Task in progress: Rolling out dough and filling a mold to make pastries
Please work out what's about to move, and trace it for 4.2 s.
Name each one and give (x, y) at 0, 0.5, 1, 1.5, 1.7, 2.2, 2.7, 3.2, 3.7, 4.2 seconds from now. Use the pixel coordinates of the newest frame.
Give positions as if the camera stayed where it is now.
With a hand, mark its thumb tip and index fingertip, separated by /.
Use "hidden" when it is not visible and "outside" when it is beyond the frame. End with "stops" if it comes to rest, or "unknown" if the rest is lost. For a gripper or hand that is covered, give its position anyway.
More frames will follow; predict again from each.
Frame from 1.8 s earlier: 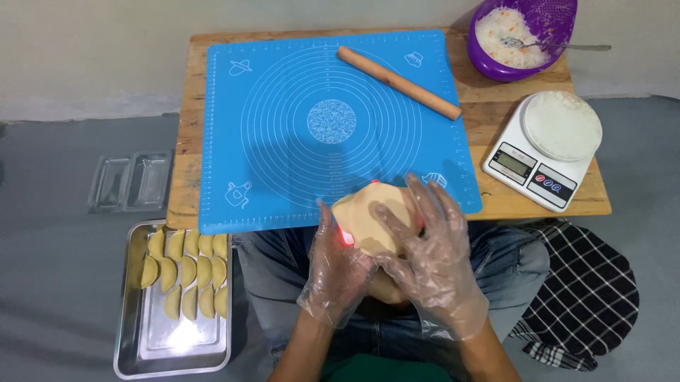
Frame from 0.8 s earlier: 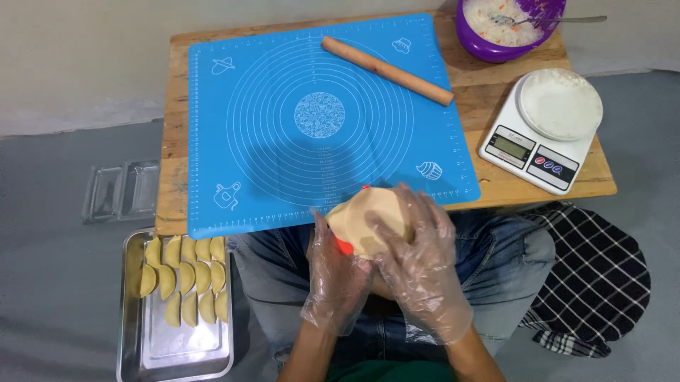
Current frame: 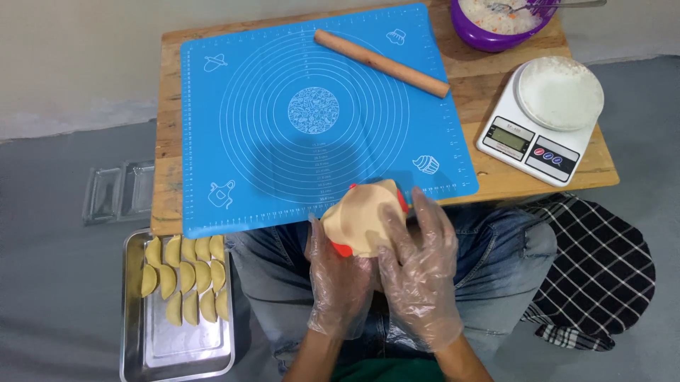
red pastry mold lined with dough: (365, 219) (361, 218) (367, 220) (383, 239) stops
left hand: (313, 217)/(351, 195) (308, 225)/(351, 196) (312, 213)/(354, 194) (335, 205)/(384, 204) (336, 206)/(383, 210) (333, 206)/(381, 206) (329, 208)/(382, 206) (338, 219)/(372, 206) (362, 245)/(343, 200) (330, 208)/(380, 205)
right hand: (381, 244)/(383, 209) (377, 247)/(378, 216) (393, 249)/(387, 223) (422, 264)/(415, 214) (402, 254)/(392, 202) (403, 256)/(388, 212) (379, 259)/(394, 211) (386, 255)/(369, 221) (386, 252)/(366, 220) (398, 250)/(374, 220)

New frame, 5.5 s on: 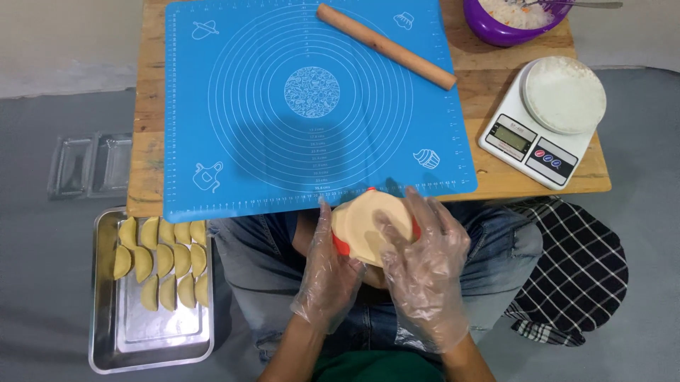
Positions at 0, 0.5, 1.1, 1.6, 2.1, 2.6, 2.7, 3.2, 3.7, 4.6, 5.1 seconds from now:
red pastry mold lined with dough: (374, 227) (374, 207) (399, 166) (443, 143) (456, 176) (443, 183) (441, 181) (447, 171) (460, 76) outside outside
metal spoon: (568, 3) (568, 3) (568, 3) (568, 3) (568, 3) (568, 3) (568, 3) (568, 3) (568, 3) outside outside
left hand: (340, 221)/(348, 194) (318, 191)/(366, 180) (338, 162)/(392, 154) (382, 118)/(429, 116) (406, 124)/(439, 154) (400, 127)/(428, 161) (398, 125)/(428, 159) (403, 115)/(432, 149) (420, 11)/(459, 38) outside outside
right hand: (388, 247)/(379, 209) (390, 234)/(391, 193) (407, 195)/(430, 156) (456, 179)/(448, 143) (514, 198)/(461, 172) (485, 202)/(427, 184) (480, 205)/(421, 176) (493, 183)/(442, 147) (606, 42)/(652, 19) outside outside

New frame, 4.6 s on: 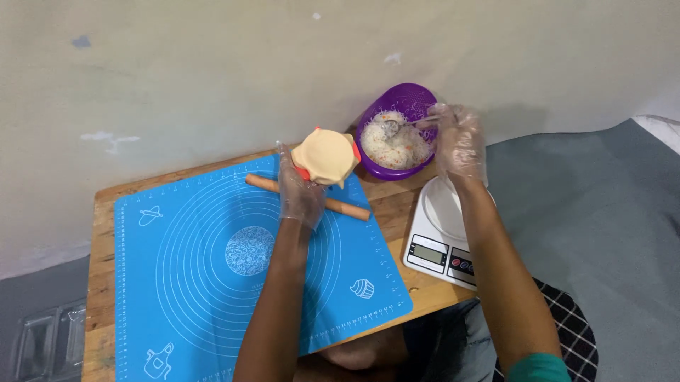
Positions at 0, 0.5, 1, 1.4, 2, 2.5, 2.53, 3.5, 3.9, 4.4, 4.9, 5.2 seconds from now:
red pastry mold lined with dough: (325, 157) (318, 154) (318, 156) (317, 155) (316, 155) (320, 155) (320, 155) (319, 155) (319, 157) (330, 157) (337, 160) (340, 160)
metal spoon: (419, 122) (418, 126) (415, 119) (411, 124) (415, 119) (425, 123) (425, 124) (429, 137) (428, 131) (437, 119) (399, 128) (393, 129)
left hand: (283, 139)/(307, 140) (271, 142)/(297, 138) (272, 144)/(301, 141) (271, 144)/(300, 141) (270, 145)/(298, 142) (272, 142)/(303, 138) (273, 142)/(304, 138) (274, 144)/(304, 140) (274, 144)/(304, 142) (285, 143)/(314, 142) (295, 138)/(323, 141) (293, 140)/(321, 142)
right hand: (439, 100)/(429, 107) (444, 102)/(431, 105) (425, 105)/(422, 108) (424, 115)/(420, 121) (446, 119)/(436, 121) (462, 120)/(450, 126) (463, 120)/(451, 126) (457, 123)/(450, 128) (461, 125)/(453, 130) (476, 115)/(468, 120) (434, 103)/(430, 112) (414, 105)/(406, 105)

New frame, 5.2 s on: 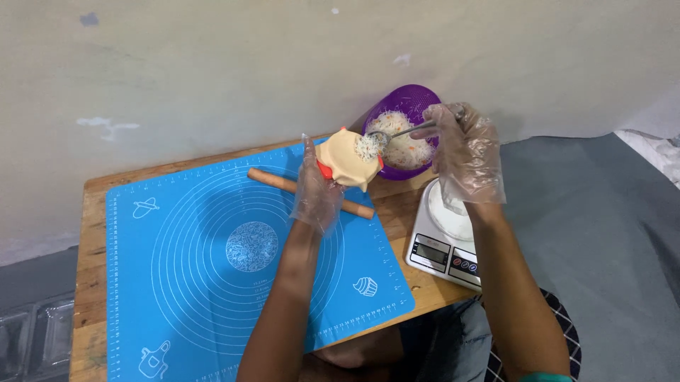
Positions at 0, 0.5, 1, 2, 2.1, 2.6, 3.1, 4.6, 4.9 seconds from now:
red pastry mold lined with dough: (350, 159) (352, 160) (352, 161) (354, 161) (354, 161) (353, 162) (353, 162) (360, 168) (367, 180)
metal spoon: (412, 129) (391, 131) (385, 137) (413, 134) (414, 139) (409, 144) (422, 143) (435, 126) (421, 151)
left hand: (305, 137)/(330, 140) (310, 133)/(339, 137) (311, 136)/(340, 139) (311, 137)/(341, 140) (311, 137)/(341, 140) (310, 139)/(337, 143) (310, 138)/(338, 142) (314, 137)/(348, 145) (327, 135)/(356, 152)
right hand: (432, 107)/(421, 107) (401, 119)/(395, 126) (396, 132)/(392, 132) (440, 121)/(431, 126) (442, 123)/(432, 130) (434, 125)/(426, 134) (449, 125)/(438, 136) (473, 112)/(457, 121) (445, 147)/(448, 155)

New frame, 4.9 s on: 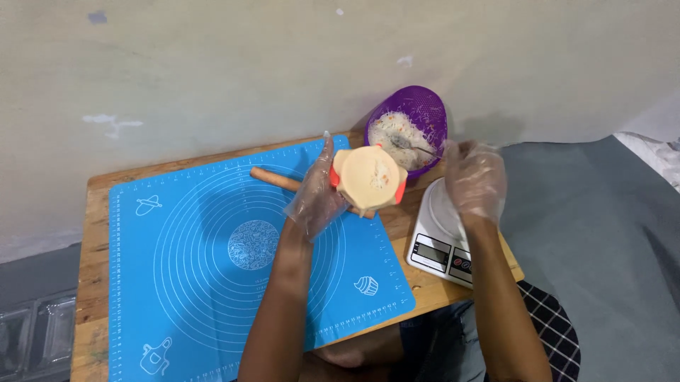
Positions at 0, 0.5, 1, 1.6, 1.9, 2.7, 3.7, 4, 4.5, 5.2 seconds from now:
red pastry mold lined with dough: (369, 178) (384, 203) (383, 210) stops
left hand: (330, 133)/(359, 151) (358, 149)/(374, 170) (362, 160)/(365, 180) (370, 160)/(373, 179) (370, 159)/(373, 180) (370, 158)/(370, 179) (359, 164)/(364, 183) (369, 158)/(373, 180) (371, 150)/(378, 175) (370, 153)/(377, 172)
right hand: (447, 147)/(449, 155) (431, 197)/(426, 186) (415, 211)/(411, 211) (421, 214)/(423, 214) (427, 212)/(427, 215) (423, 222)/(421, 214) (428, 221)/(425, 200) (426, 220)/(419, 209) (417, 227)/(415, 219) (423, 246)/(419, 226)

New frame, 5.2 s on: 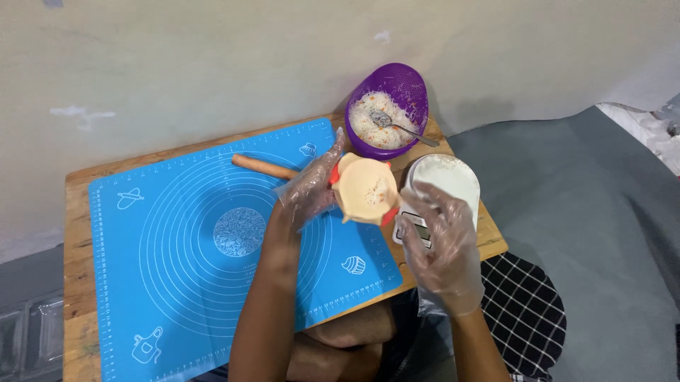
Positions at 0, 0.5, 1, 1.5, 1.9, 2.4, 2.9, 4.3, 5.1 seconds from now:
red pastry mold lined with dough: (365, 190) (375, 205) (408, 228) (422, 268) (400, 291) (359, 304) (359, 296) (407, 297) (402, 292)
left hand: (346, 133)/(356, 153) (359, 147)/(370, 174) (405, 168)/(407, 190) (430, 192)/(442, 216) (402, 211)/(406, 251) (341, 250)/(363, 271) (337, 245)/(348, 278) (376, 319)/(401, 286) (386, 324)/(394, 290)
right hand: (400, 222)/(395, 202) (405, 218)/(389, 203) (448, 257)/(440, 237) (451, 307)/(443, 280) (442, 330)/(437, 298) (408, 312)/(384, 304) (395, 315)/(388, 299) (414, 328)/(422, 316) (407, 325)/(412, 313)

